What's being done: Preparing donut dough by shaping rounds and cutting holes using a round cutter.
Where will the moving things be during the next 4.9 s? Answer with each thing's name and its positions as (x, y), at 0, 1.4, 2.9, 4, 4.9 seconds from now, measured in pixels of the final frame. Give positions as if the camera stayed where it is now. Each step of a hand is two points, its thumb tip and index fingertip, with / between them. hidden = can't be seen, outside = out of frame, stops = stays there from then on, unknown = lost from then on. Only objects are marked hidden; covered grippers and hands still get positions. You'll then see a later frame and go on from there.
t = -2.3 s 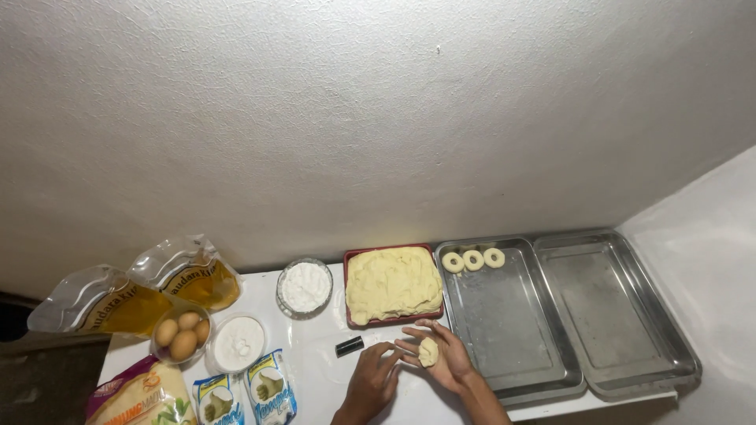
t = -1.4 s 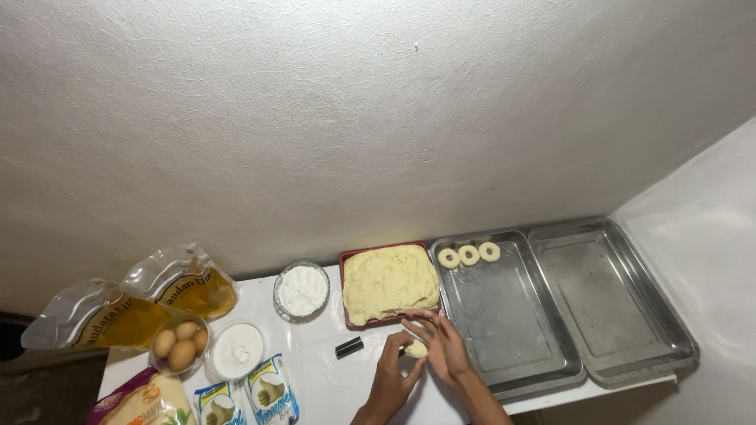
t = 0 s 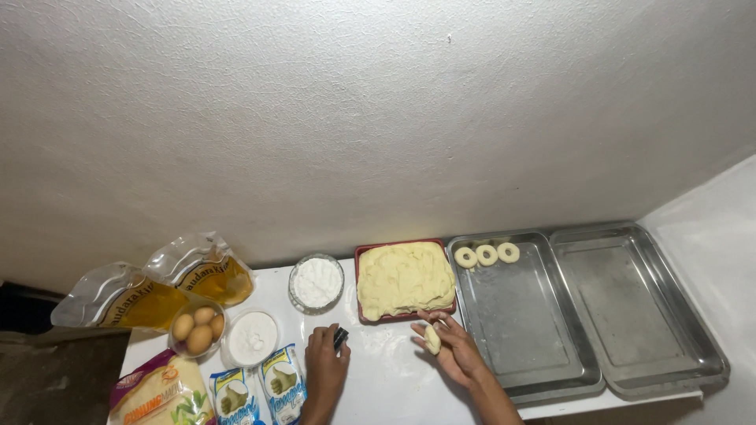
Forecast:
black cylindrical hole cutter: (339, 339) (381, 359) (374, 363) (372, 372) (331, 336)
left hand: (345, 345)/(337, 327) (382, 361)/(385, 329) (371, 363)/(377, 337) (372, 378)/(385, 357) (334, 345)/(326, 329)
right hand: (436, 319)/(432, 318) (415, 353)/(408, 330) (431, 348)/(422, 330) (426, 369)/(414, 355) (438, 320)/(438, 348)

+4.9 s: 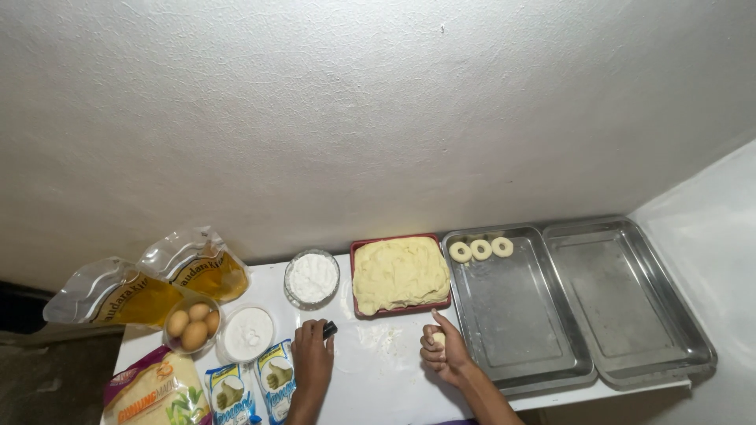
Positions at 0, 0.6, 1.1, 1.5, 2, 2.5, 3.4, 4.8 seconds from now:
small piece of dough: (437, 341) (436, 345) (429, 347) (427, 351) (426, 352) (438, 346) (427, 352) (426, 349)
left hand: (331, 338)/(323, 322) (346, 343)/(343, 323) (346, 343)/(335, 322) stops
right hand: (435, 313)/(434, 340) (440, 311)/(431, 336) (423, 323)/(416, 328) (425, 320)/(413, 323) (423, 336)/(419, 327) (444, 308)/(442, 343) (420, 319)/(410, 315) (421, 317)/(423, 337)

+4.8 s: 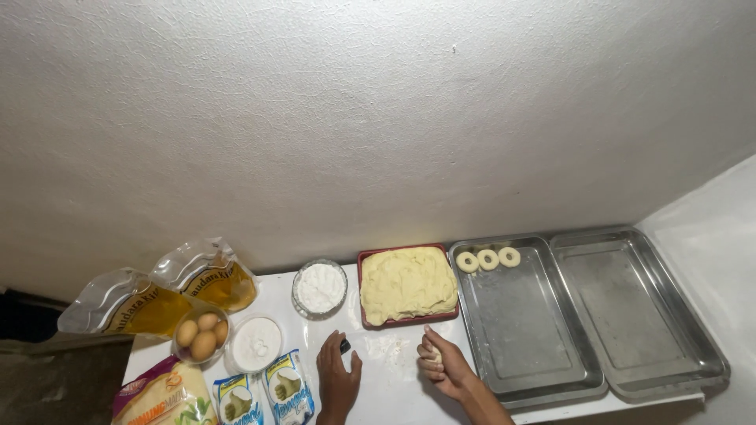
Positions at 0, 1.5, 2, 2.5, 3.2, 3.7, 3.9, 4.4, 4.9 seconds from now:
small piece of dough: (435, 359) hidden (435, 347) (442, 343) (434, 351) (435, 348) (435, 345) (450, 351) (444, 356)
left hand: (353, 355)/(341, 334) (398, 333)/(415, 326) (390, 338)/(404, 330) (386, 338)/(398, 332) (386, 339)/(393, 331) stops
right hand: (429, 327)/(431, 347) (435, 313)/(437, 342) (437, 316)/(434, 343) (443, 313)/(435, 343) (434, 323)/(423, 328) (444, 329)/(433, 333) (439, 323)/(429, 319) (454, 315)/(449, 337) (454, 316)/(453, 345)

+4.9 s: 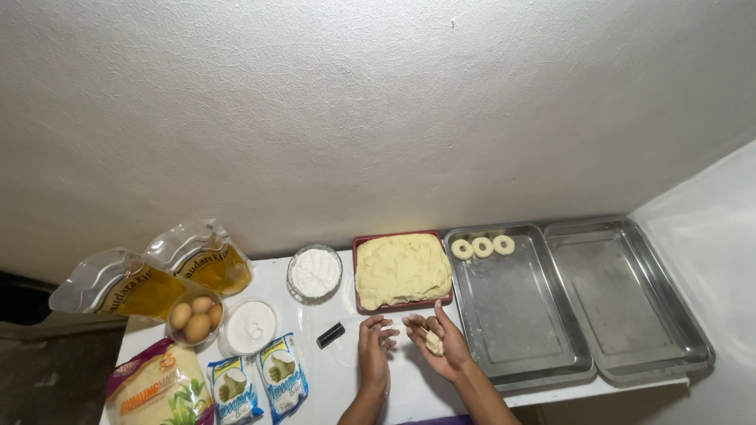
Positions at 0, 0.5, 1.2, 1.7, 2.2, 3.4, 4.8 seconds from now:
small piece of dough: (433, 342) (433, 339) (425, 329) (430, 337) hidden (399, 338) hidden
left hand: (377, 327)/(382, 319) (378, 327)/(382, 319) (376, 326)/(380, 317) (378, 327)/(383, 320) (378, 324)/(398, 313) (386, 320)/(409, 314) (383, 318)/(404, 303)
right hand: (444, 303)/(442, 331) (439, 310)/(434, 323) (430, 308)/(418, 315) (431, 305)/(414, 311) (405, 322)/(398, 310) (421, 298)/(412, 296) (370, 350)/(384, 304)

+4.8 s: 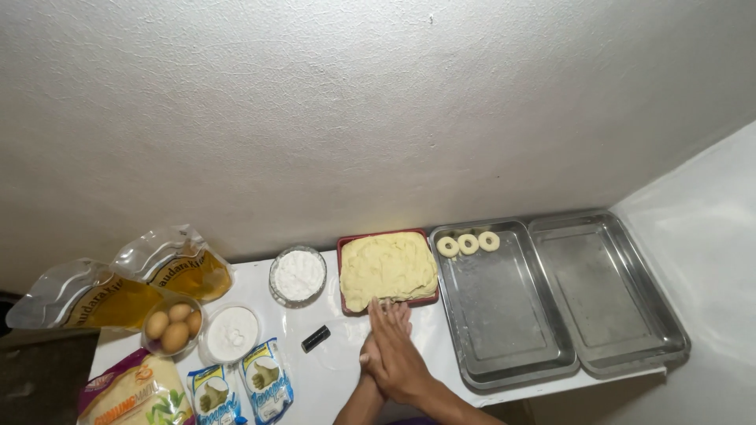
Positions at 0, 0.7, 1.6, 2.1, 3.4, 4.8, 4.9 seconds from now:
left hand: (375, 317)/(395, 302) (390, 329)/(407, 321) (389, 320)/(403, 307) (386, 320)/(401, 308) (386, 320)/(402, 311) (394, 321)/(409, 312) (393, 322)/(408, 311)
right hand: (361, 351)/(375, 303) (383, 311)/(395, 280) (382, 319)/(392, 285) (385, 308)/(401, 274) (379, 319)/(392, 277) (400, 289)/(405, 266) (405, 286)/(408, 267)

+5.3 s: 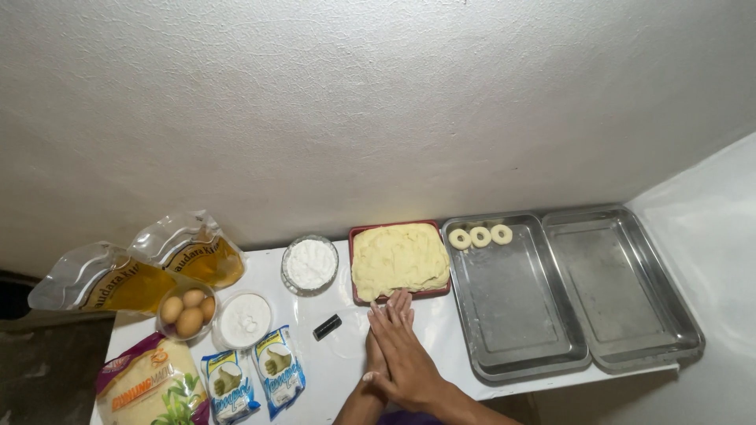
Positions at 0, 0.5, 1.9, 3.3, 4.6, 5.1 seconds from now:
left hand: (381, 310)/(397, 291) (395, 314)/(415, 306) (398, 317)/(416, 307) (389, 313)/(399, 291) (388, 314)/(405, 297) (390, 310)/(408, 290)
right hand: (367, 362)/(377, 309) (419, 273)/(416, 254) (395, 283)/(403, 256) (369, 340)/(373, 299) (373, 335)/(376, 298) (374, 346)/(378, 304)

